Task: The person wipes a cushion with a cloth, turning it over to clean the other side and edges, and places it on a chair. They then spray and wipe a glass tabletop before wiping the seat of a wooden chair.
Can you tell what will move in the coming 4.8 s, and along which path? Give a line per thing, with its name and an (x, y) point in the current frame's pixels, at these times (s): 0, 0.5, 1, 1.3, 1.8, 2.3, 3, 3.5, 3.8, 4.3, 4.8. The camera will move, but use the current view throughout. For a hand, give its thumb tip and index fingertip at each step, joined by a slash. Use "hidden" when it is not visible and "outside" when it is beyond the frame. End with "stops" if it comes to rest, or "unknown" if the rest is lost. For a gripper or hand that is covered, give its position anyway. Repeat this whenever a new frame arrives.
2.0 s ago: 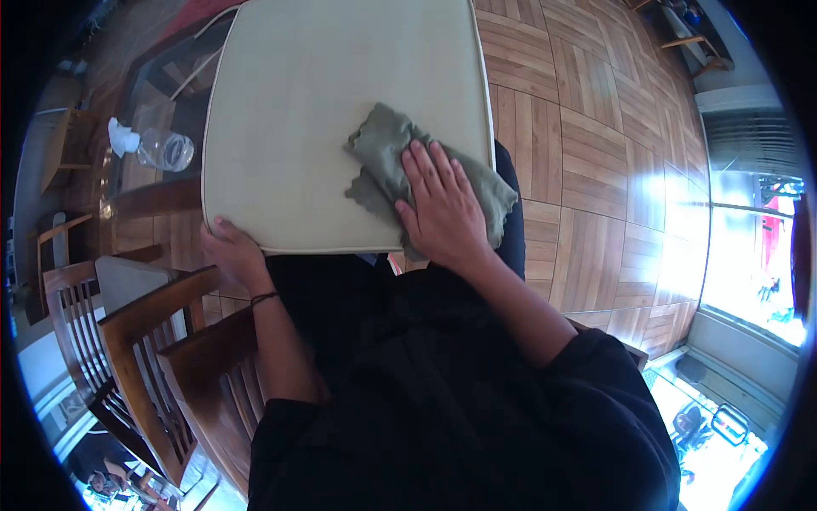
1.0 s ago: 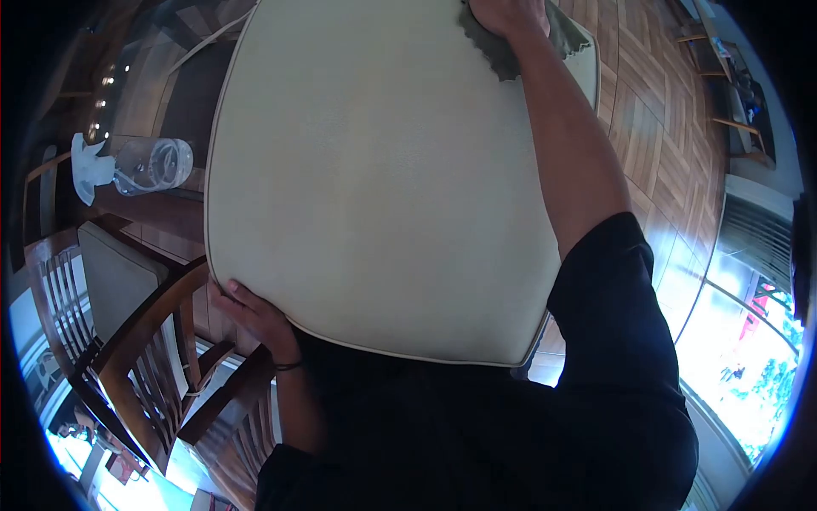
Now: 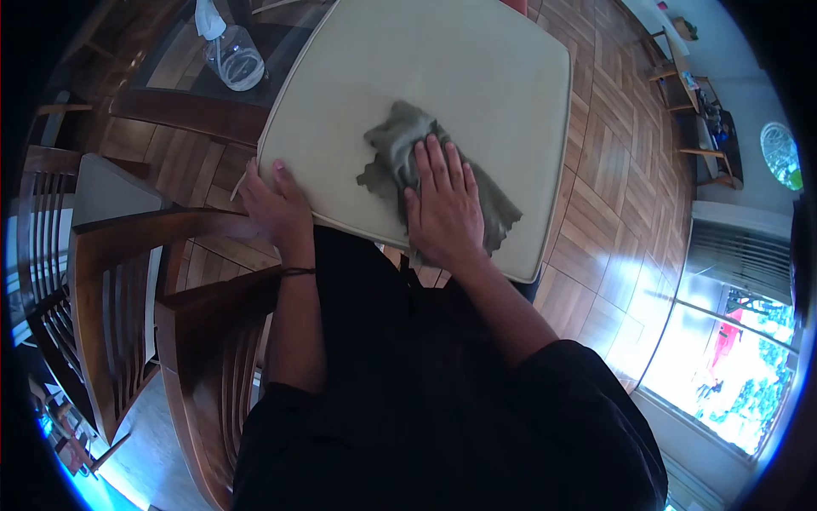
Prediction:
beige seat cushion with ties: (421, 115) (405, 107) (401, 109) (401, 106) (382, 111) (375, 94) (355, 109) (392, 113) (397, 101) (397, 110) (426, 96)
olive green cloth: (434, 183) (442, 30) (442, 18) (392, 106) (352, 141) outside (336, 89) (356, 190) (379, 103) (423, 19) (440, 132)
left hand: (279, 163)/(254, 161) (272, 163)/(252, 163) (276, 162)/(254, 160) (273, 164)/(252, 158) (263, 176)/(252, 166) (265, 173)/(254, 168) (234, 201)/(234, 173) (234, 180)/(238, 164) (257, 172)/(255, 166) stops
right hand: (412, 190)/(425, 146) (427, 2)/outside (413, 2)/outside (360, 113)/(375, 74) (325, 152)/(338, 106) outside (291, 92)/(297, 55) (334, 218)/(328, 173) (360, 83)/(369, 50) outside (434, 129)/(447, 94)

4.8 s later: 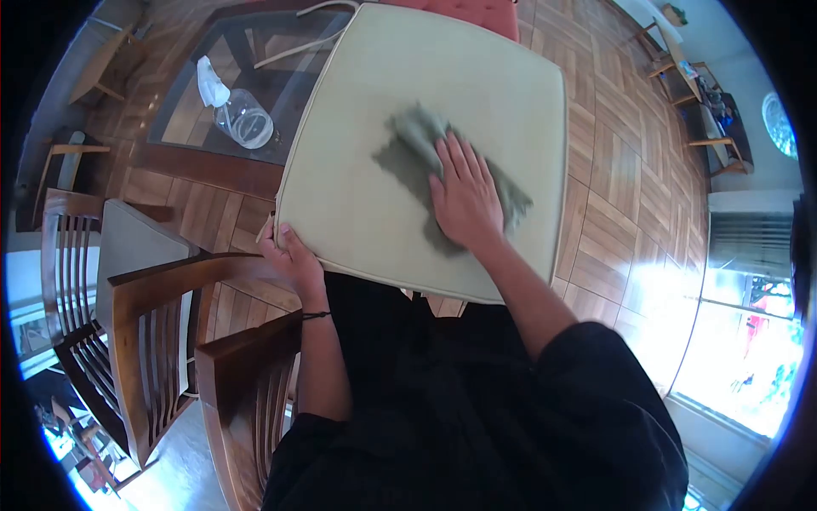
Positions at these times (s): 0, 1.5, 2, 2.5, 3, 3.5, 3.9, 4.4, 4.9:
beige seat cushion with ties: (428, 143) (405, 93) (427, 125) (509, 87) (689, 106) hidden outside (585, 506) (474, 435)
olive green cloth: (444, 176) (277, 85) stops
left hand: (283, 225)/(274, 220) (398, 188)/(334, 195) (451, 252)/(450, 304) (485, 282)/(487, 330) (546, 306)/(536, 289) unknown
right hand: (436, 179)/(445, 142) (399, 31)/(417, 25) (517, 53)/(531, 67) outside/(573, 19) unknown

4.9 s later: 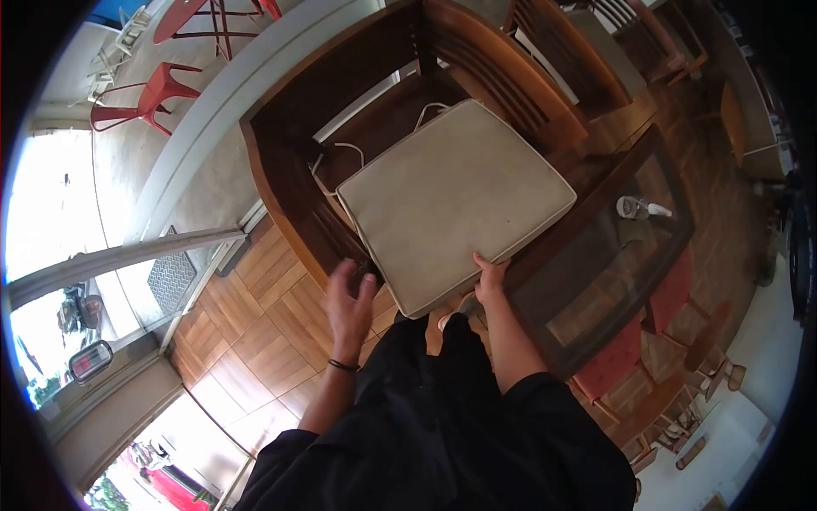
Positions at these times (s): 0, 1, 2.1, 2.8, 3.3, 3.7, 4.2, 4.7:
beige seat cushion with ties: (453, 204) (419, 161) (450, 137) stops
olive green cloth: (633, 231) (633, 231) (633, 231) (636, 230) (631, 236) (573, 282) (483, 372) (431, 454)
clear spray bottle with white trigger: (637, 208) (637, 208) (637, 208) (637, 208) (635, 212) (637, 253) (579, 376) (535, 445)
left hand: (369, 277)/(343, 261) (334, 239)/(287, 236) (538, 268)/(543, 232) (648, 219)/(658, 194) (648, 224)/(659, 215) (653, 266)/(660, 263) (588, 404)/(596, 397) (539, 471)/(547, 464)
right hand: (474, 254)/(497, 247) (449, 211)/(459, 217) (521, 397)/(520, 398) (634, 236)/(633, 251) (630, 239)/(625, 245) (570, 295)/(561, 302) (487, 388)/(482, 384) (443, 456)/(443, 452)

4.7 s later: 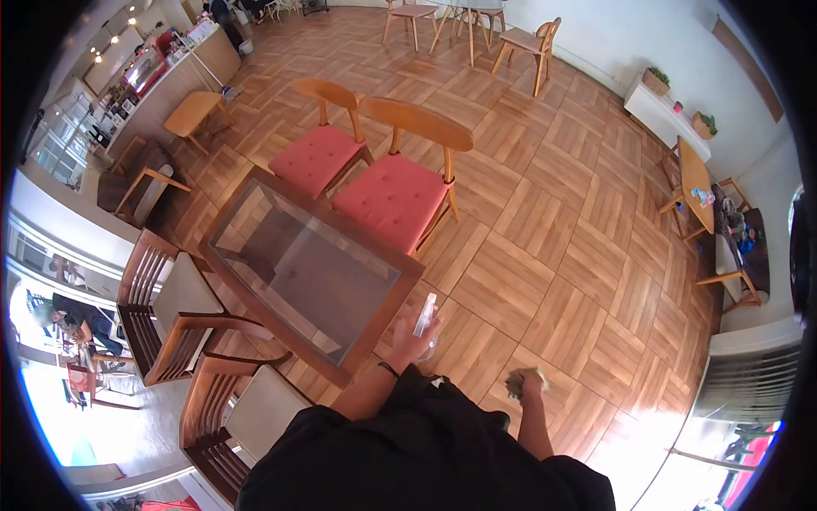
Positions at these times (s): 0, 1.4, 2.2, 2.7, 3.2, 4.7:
olive green cloth: (522, 382) (538, 53) (511, 24) outside outside outside
clear spray bottle with white trigger: (424, 326) (547, 58) (487, 3) outside outside outside
left hand: (440, 319)/(433, 308) (552, 54)/(550, 51) (492, 1)/(489, 0) outside outside outside
right hand: (519, 371)/(517, 371) (555, 60)/(546, 60) (511, 22)/(511, 25) outside outside outside

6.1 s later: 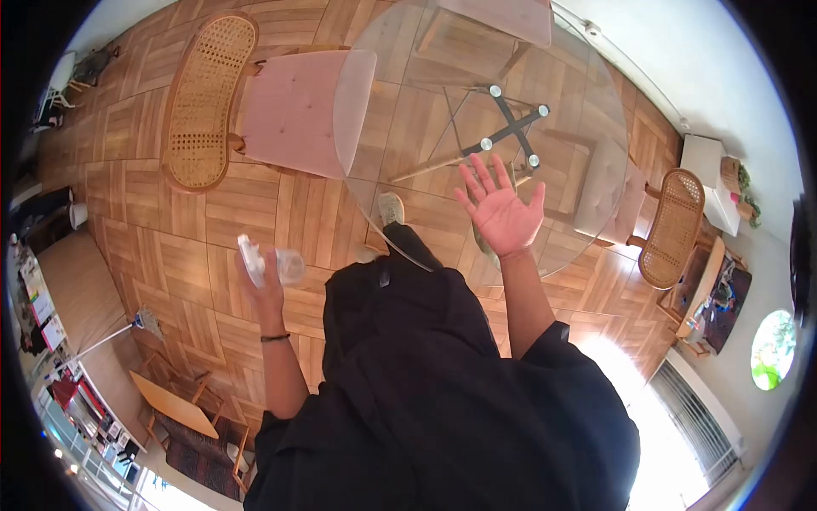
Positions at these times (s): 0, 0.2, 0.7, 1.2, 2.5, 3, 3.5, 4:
olive green cloth: (489, 230) (489, 230) (487, 199) (385, 179) (457, 124) (402, 25) (472, 140) (509, 3)
clear spray bottle with white trigger: (272, 264) (257, 198) (271, 122) stops
left hand: (268, 250)/(254, 244) (251, 188)/(240, 185) (274, 115)/(263, 113) (281, 128)/(268, 127) (325, 103)/(331, 120) (309, 105)/(328, 117) (320, 108)/(336, 119) (323, 104)/(330, 118)
right hand: (500, 190)/(501, 163) (480, 181)/(505, 156) (474, 194)/(499, 176) (358, 186)/(373, 155) (436, 124)/(468, 103) (379, 29)/(384, 7) (442, 137)/(468, 115) outside

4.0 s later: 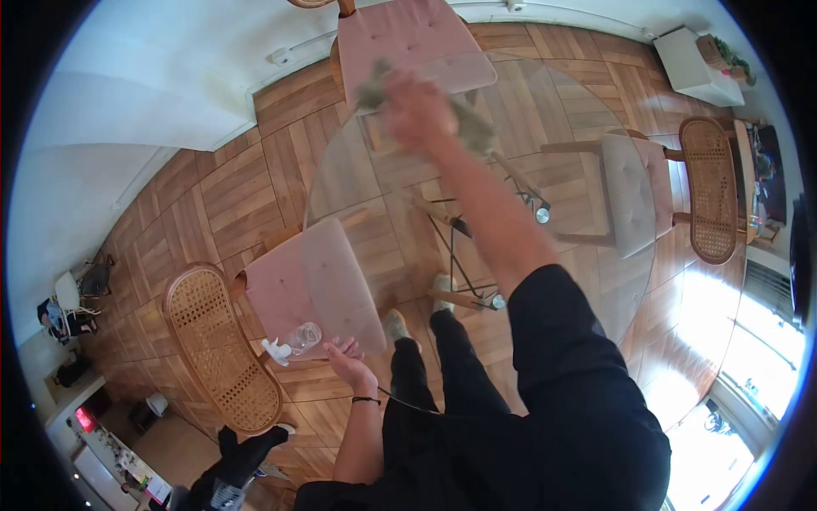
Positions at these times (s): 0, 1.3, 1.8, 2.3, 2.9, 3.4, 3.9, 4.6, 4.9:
olive green cloth: (424, 109) (613, 223) (608, 160) (525, 292) (638, 296) (630, 261) (527, 391) (560, 380) (443, 385)
right hand: (384, 106)/(389, 77) (594, 210)/(616, 193) (586, 151)/(596, 129) (487, 295)/(497, 257) (635, 283)/(652, 274) (611, 252)/(628, 232) (507, 396)/(528, 378) (555, 368)/(578, 359) (411, 385)/(409, 361)

